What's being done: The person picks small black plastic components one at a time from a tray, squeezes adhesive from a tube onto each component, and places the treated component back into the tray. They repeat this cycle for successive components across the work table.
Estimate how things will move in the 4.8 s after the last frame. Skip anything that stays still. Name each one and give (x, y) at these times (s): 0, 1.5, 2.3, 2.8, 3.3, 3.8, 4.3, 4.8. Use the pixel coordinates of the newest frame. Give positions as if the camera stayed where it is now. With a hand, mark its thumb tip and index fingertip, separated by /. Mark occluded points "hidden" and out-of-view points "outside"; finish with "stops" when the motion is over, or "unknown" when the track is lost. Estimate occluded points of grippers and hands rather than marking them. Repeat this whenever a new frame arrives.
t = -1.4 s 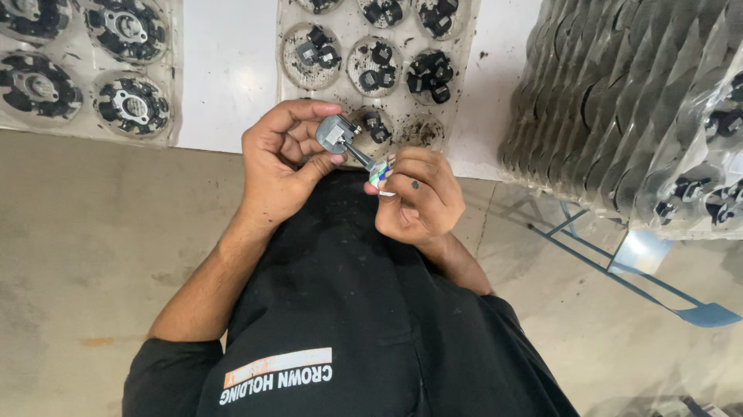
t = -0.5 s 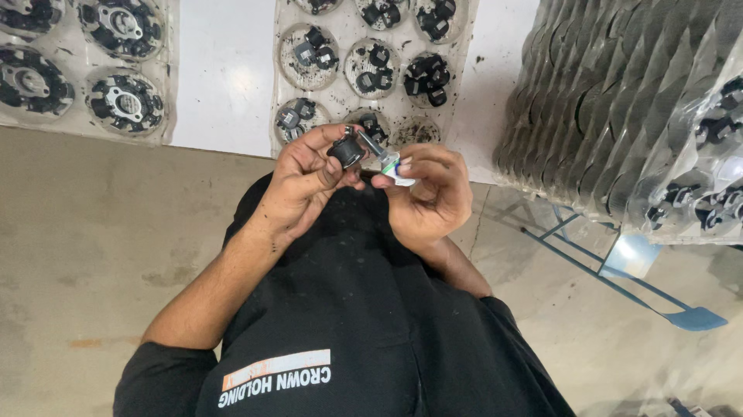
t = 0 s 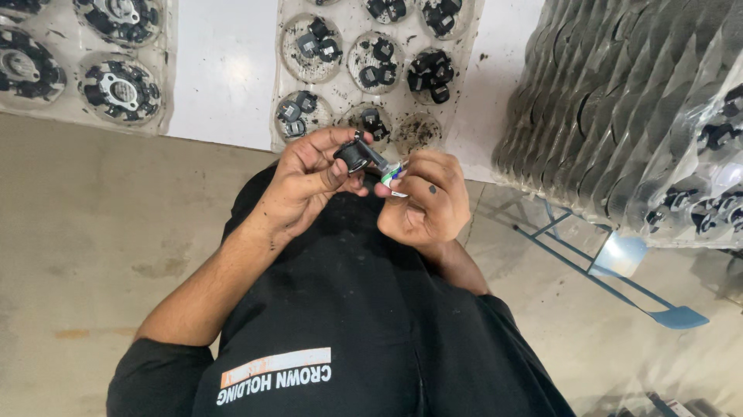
adhesive tube with dark nozzle: (391, 173) (489, 160) (477, 153) (485, 172) (477, 180) (479, 185) (487, 179) (493, 167)
small black plastic component: (353, 155) (390, 131) stops
small black plastic component: hidden hidden (357, 102) (425, 135) (434, 142) (434, 141) (434, 137) (439, 134)
left hand: (344, 162)/(362, 136) (357, 144)/(342, 129) (358, 113)/(362, 91) (432, 142)/(430, 109) (436, 158)/(443, 113) (436, 162)/(443, 115) (438, 154)/(439, 114) (436, 146)/(446, 117)
right hand: (387, 168)/(402, 180) (478, 162)/(503, 160) (470, 159)/(491, 153) (469, 175)/(498, 175) (467, 172)/(493, 183) (472, 179)/(492, 190) (478, 180)/(504, 182) (485, 160)/(512, 169)

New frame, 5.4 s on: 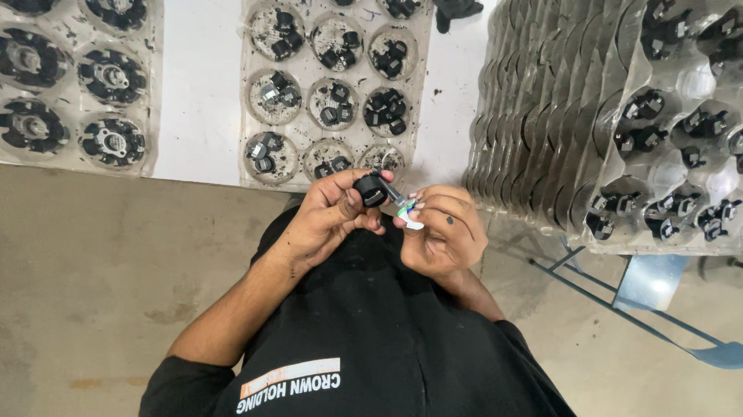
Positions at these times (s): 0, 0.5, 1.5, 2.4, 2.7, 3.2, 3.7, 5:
adhesive tube with dark nozzle: (406, 208) (400, 211) (429, 199) (443, 192) (432, 188) (400, 208) (404, 207) (418, 187)
small black plastic component: (370, 189) (372, 193) (314, 156) hidden hidden hidden hidden (320, 151)
small black plastic component: hidden (323, 172) (323, 172) (337, 159) (341, 154) (369, 168) (369, 172) (374, 175)
left hand: (353, 194)/(385, 177) (354, 197)/(386, 183) (311, 167)/(318, 146) (344, 170)/(346, 162) (345, 166)/(344, 144) (372, 182)/(370, 148) (367, 188)/(374, 152) (364, 188)/(380, 160)
right hand: (403, 203)/(418, 211) (402, 206)/(410, 216) (422, 202)/(442, 202) (432, 197)/(457, 197) (423, 192)/(451, 177) (396, 207)/(411, 213) (406, 202)/(415, 213) (407, 190)/(426, 173)

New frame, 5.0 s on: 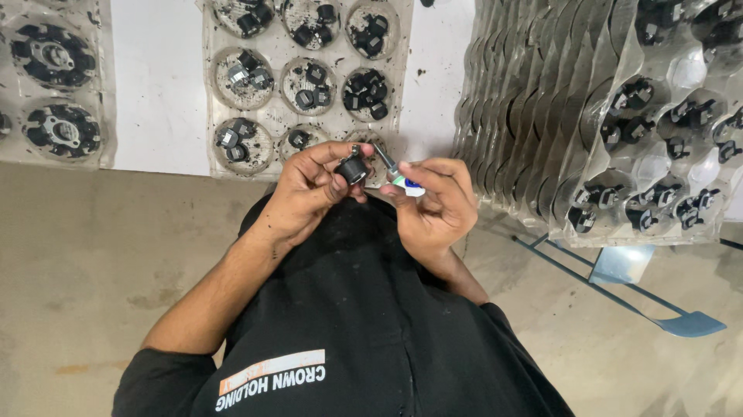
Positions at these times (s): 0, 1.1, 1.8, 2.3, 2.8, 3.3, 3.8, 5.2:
adhesive tube with dark nozzle: (401, 178) (392, 196) (421, 186) (413, 189) (414, 186) (421, 183) (450, 172) (439, 228)
small black plastic component: (353, 169) (357, 174) (312, 157) (312, 159) hidden hidden hidden (310, 170)
left hand: (344, 181)/(360, 150) (343, 176)/(372, 162) (316, 166)/(312, 144) (310, 170)/(318, 144) (288, 148)/(300, 131) (286, 144)/(292, 130) (340, 121)/(336, 106) (401, 205)/(409, 172)
right hand: (389, 182)/(409, 165) (373, 195)/(396, 188) (406, 187)/(428, 181) (398, 194)/(420, 184) (399, 191)/(421, 180) (406, 188)/(429, 178) (436, 178)/(463, 162) (425, 228)/(439, 219)

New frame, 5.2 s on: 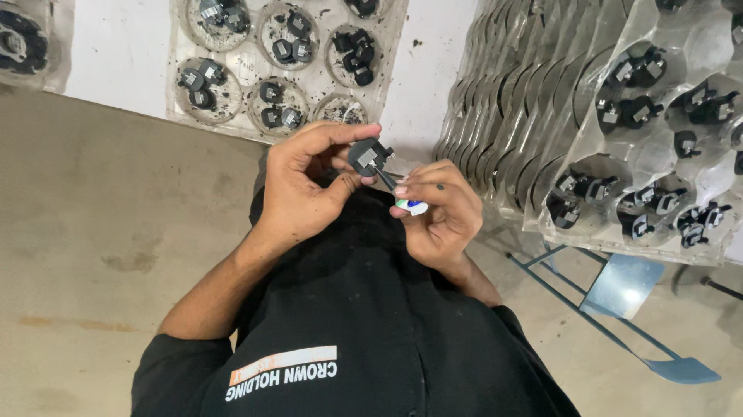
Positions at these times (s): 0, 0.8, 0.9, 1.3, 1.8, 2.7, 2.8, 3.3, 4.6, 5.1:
adhesive tube with dark nozzle: (403, 200) (401, 225) (400, 225) (426, 223) (412, 223) (434, 194) (431, 193) (421, 186) (322, 141) (317, 121)
small black plastic component: (368, 156) (369, 172) (369, 173) (377, 190) (378, 192) (275, 90) (280, 97) (288, 97) hidden hidden
left hand: (365, 170)/(374, 128) (368, 191)/(374, 149) (368, 192)/(375, 149) (368, 203)/(386, 170) (366, 199)/(391, 182) (286, 102)/(266, 77) (290, 104)/(269, 90) (301, 105)/(284, 86) (218, 84)/(206, 65) (242, 82)/(239, 69)
right hand: (387, 199)/(404, 189) (390, 218)/(401, 219) (390, 217)/(399, 219) (409, 219)/(427, 212) (398, 212)/(415, 213) (421, 200)/(440, 189) (418, 198)/(439, 187) (409, 192)/(430, 181) (313, 145)/(329, 136) (306, 124)/(321, 112)

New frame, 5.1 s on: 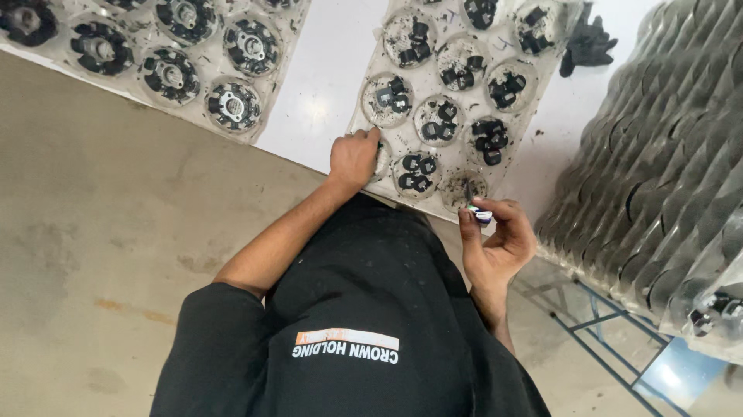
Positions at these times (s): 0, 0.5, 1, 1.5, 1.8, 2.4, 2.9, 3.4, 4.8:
adhesive tube with dark nozzle: (476, 211) (474, 200) (462, 197) (447, 204) (452, 208) (463, 228) (482, 248) (469, 258) (454, 261)
small black plastic component: hidden hidden (378, 148) (379, 144) (390, 148) (428, 173) (451, 194) (447, 206) (434, 206)
left hand: (375, 147)/(375, 137) (379, 153)/(379, 144) (385, 154)/(384, 127) (393, 156)/(388, 127) (407, 161)/(404, 136) (433, 189)/(447, 159) (448, 213)/(466, 178) (441, 223)/(463, 188) (428, 222)/(451, 187)
right hand: (464, 211)/(482, 205) (462, 202)/(474, 190) (454, 199)/(462, 188) (437, 208)/(446, 195) (442, 210)/(451, 195) (453, 228)/(468, 219) (469, 244)/(482, 234) (461, 253)/(472, 247) (441, 256)/(455, 254)

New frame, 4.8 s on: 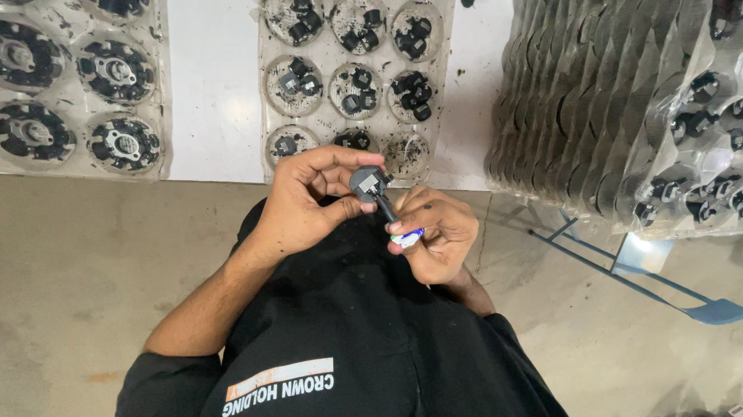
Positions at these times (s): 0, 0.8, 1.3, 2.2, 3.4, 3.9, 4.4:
adhesive tube with dark nozzle: (402, 234) (420, 220) (411, 225) (427, 194) (399, 193) (397, 215) (393, 215)
small black plastic component: (368, 183) (374, 189) (375, 199) (293, 155) (308, 158) hidden hidden
small black plastic component: hidden hidden hidden hidden (280, 165) (345, 160) (355, 169)
left hand: (366, 202)/(376, 160) (369, 204)/(382, 169) (364, 206)/(385, 184) (295, 163)/(292, 138) (288, 179)/(275, 145) (348, 169)/(346, 135) (359, 182)/(358, 142)
right hand: (388, 233)/(400, 228) (409, 222)/(422, 209) (398, 229)/(409, 216) (414, 196)/(428, 186) (393, 194)/(394, 184) (392, 204)/(389, 205) (390, 203)/(385, 209)

